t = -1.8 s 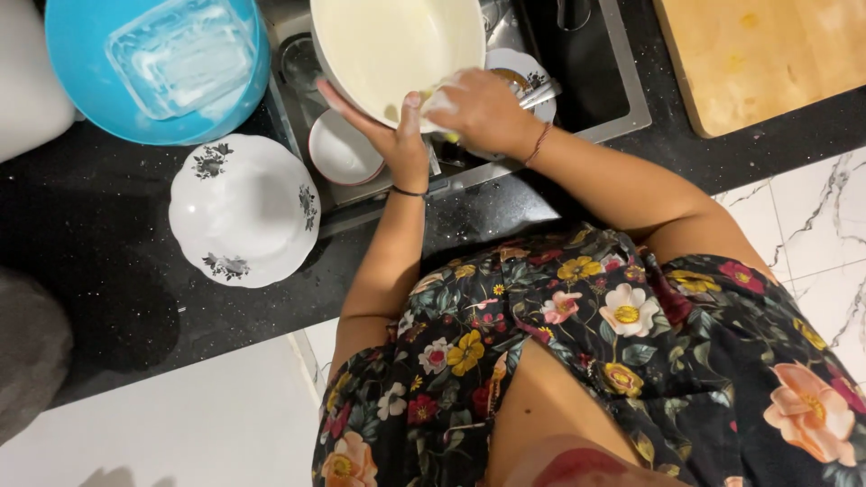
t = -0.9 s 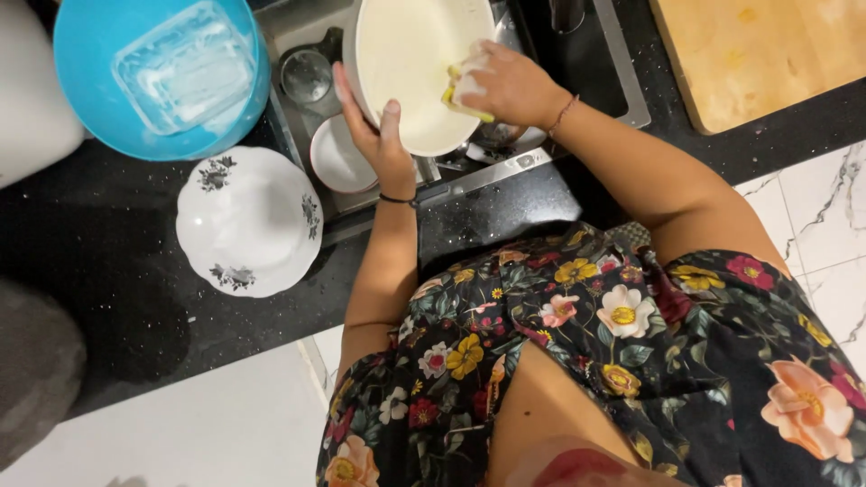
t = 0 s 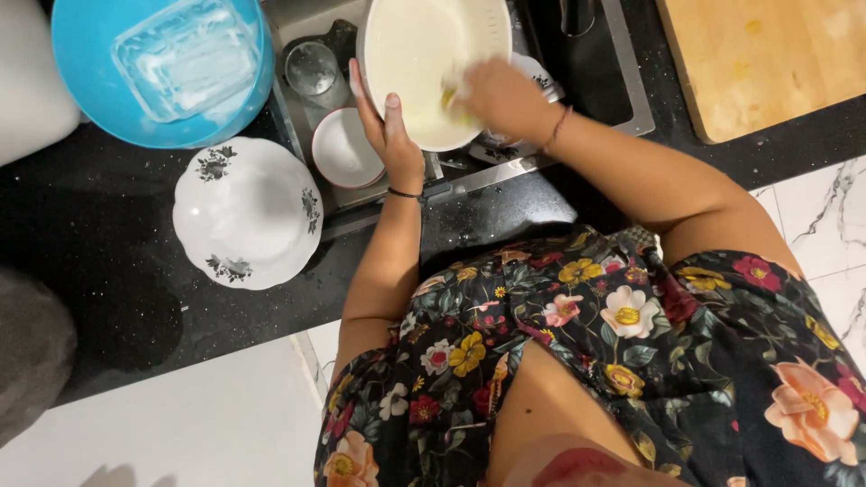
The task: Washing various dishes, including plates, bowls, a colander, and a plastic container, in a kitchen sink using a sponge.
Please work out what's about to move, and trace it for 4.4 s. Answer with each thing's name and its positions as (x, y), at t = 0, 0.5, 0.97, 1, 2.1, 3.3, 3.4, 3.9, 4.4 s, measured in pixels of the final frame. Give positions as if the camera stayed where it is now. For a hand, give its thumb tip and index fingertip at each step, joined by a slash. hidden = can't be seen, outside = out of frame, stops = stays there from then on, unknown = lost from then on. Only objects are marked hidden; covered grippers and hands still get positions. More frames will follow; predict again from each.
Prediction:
cream plastic colander: (436, 61) (465, 65) (459, 65) (458, 65) (439, 59) (442, 65) (435, 62) (438, 67) (411, 64)
yellow soapy sponge: (457, 100) (423, 42) (420, 44) (422, 30) (427, 88) (447, 42) (458, 53) (437, 33) (445, 104)
left hand: (390, 95)/(352, 61) (407, 101)/(375, 65) (403, 102)/(374, 68) (400, 102)/(372, 70) (377, 95)/(362, 68) (395, 102)/(360, 67) (387, 100)/(351, 66) (390, 105)/(354, 69) (372, 104)/(334, 69)
right hand: (469, 111)/(456, 104) (433, 58)/(417, 28) (430, 63)/(402, 32) (430, 56)/(404, 26) (440, 108)/(416, 95) (453, 55)/(436, 24) (463, 64)/(454, 44) (443, 43)/(431, 23) (459, 136)/(429, 105)

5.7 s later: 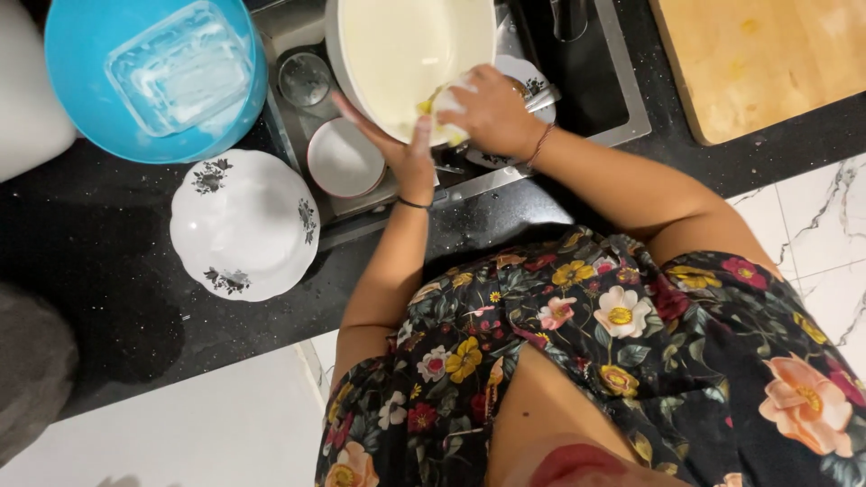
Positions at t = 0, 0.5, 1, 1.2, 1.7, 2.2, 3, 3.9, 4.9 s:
cream plastic colander: (411, 57) (439, 61) (447, 68) (452, 70) (438, 69) (446, 62) (465, 118) (439, 79) (427, 74)
yellow soapy sponge: (441, 114) (469, 27) (468, 60) (424, 121) (461, 61) (462, 126) (523, 45) (412, 52) (412, 117)
left hand: (418, 113)/(331, 97) (393, 96)/(354, 63) (392, 96)/(366, 62) (391, 99)/(376, 70) (383, 96)/(361, 66) (375, 95)/(354, 68) (374, 123)/(374, 116) (390, 107)/(410, 122) (371, 113)/(390, 96)
right hand: (452, 119)/(438, 116) (489, 49)/(487, 38) (477, 72)/(468, 52) (438, 133)/(423, 122) (467, 70)/(466, 62) (476, 146)/(457, 136) (511, 106)/(493, 77) (414, 99)/(401, 67) (422, 158)/(411, 140)

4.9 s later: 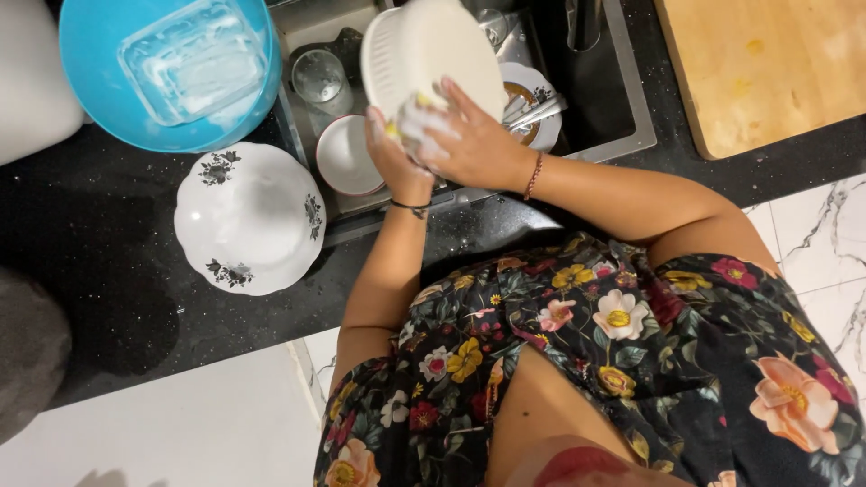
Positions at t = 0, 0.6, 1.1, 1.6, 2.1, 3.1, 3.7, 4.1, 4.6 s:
cream plastic colander: (433, 74) (415, 63) (431, 71) (452, 78) (428, 71) (425, 68) (449, 74) (441, 75) (433, 74)
yellow soapy sponge: (417, 116) (506, 90) (517, 48) (493, 23) (465, 41) (429, 78) (470, 34) (459, 35) (493, 35)
left hand: (376, 110)/(395, 94) (354, 99)/(367, 74) (348, 106)/(374, 99) (395, 112)/(406, 129) (349, 107)/(368, 83) (350, 102)/(371, 86) (375, 97)/(396, 86) (364, 99)/(385, 86) (352, 108)/(375, 88)
right hand: (425, 157)/(416, 139) (495, 117)/(514, 35) (524, 18)/outside (478, 5)/(485, 5) (472, 70)/(455, 47) (448, 101)/(441, 79) (471, 44)/(462, 16) (455, 57)/(444, 34) (497, 27)/(492, 4)

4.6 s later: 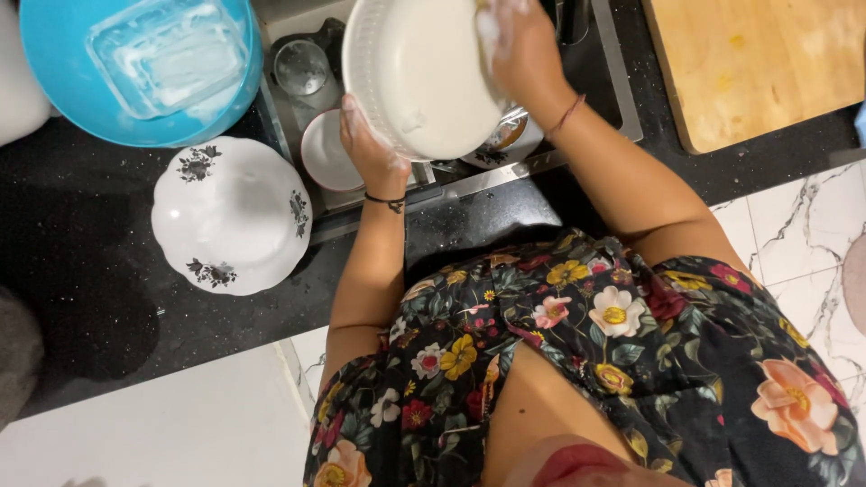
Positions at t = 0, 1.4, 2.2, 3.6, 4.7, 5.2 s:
cream plastic colander: (426, 70) (410, 68) (397, 57) (438, 74) (413, 64) (433, 72)
yellow soapy sponge: (487, 32) (416, 133) (482, 108) (458, 28) (453, 61) (416, 56)
left hand: (344, 103)/(368, 84) (336, 108)/(357, 85) (343, 104)/(352, 81) (376, 103)/(395, 121) (336, 101)/(354, 75) (353, 98)/(373, 82)
right hand: (492, 25)/(486, 1) (421, 148)/(419, 142) (463, 110)/(475, 103) (435, 17)/(447, 9) (458, 88)/(443, 57) (442, 95)/(437, 80)

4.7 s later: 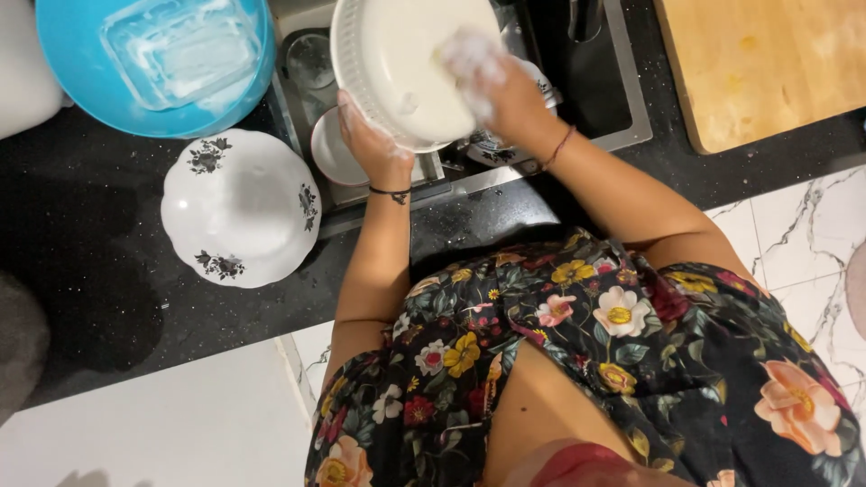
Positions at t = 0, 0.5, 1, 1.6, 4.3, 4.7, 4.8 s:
cream plastic colander: (417, 62) (438, 71) (418, 65) (421, 81) (162, 94) stops
yellow soapy sponge: (457, 60) (420, 54) (447, 56) (442, 61) (643, 97) (611, 66) (599, 77)
left hand: (339, 99)/(358, 73) (356, 97)/(377, 81) (341, 99)/(361, 77) (347, 104)/(362, 84) (390, 95)/(370, 77) (460, 100)/(454, 98) (450, 110)/(447, 112)
right hand: (462, 87)/(447, 56) (446, 94)/(441, 79) (466, 99)/(457, 78) (447, 99)/(448, 84) (666, 70)/(652, 65) (635, 35)/(614, 37) (618, 40)/(598, 40)

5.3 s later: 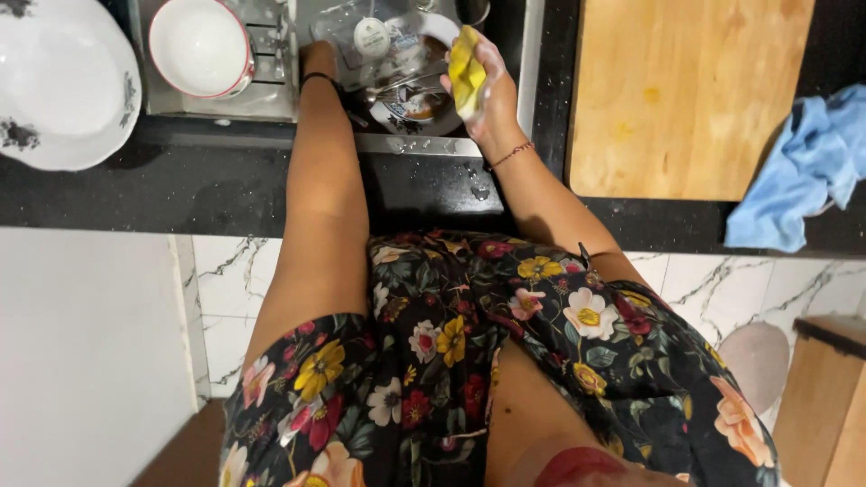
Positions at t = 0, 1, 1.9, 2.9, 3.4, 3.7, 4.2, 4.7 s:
yellow soapy sponge: (467, 70) (449, 74) outside (294, 70) (350, 43) (287, 9) (299, 8) (311, 0)
clear plastic container with oval label: (369, 41) (347, 28) (276, 15) outside outside outside outside outside
left hand: (340, 25)/(336, 31) (313, 20)/outside (237, 2)/outside outside outside (252, 8)/outside outside outside
right hand: (481, 47)/(468, 28) (451, 58)/(440, 46) outside (293, 53)/(290, 35) (341, 31)/(350, 26) (299, 24)/outside (283, 17)/outside (293, 46)/outside

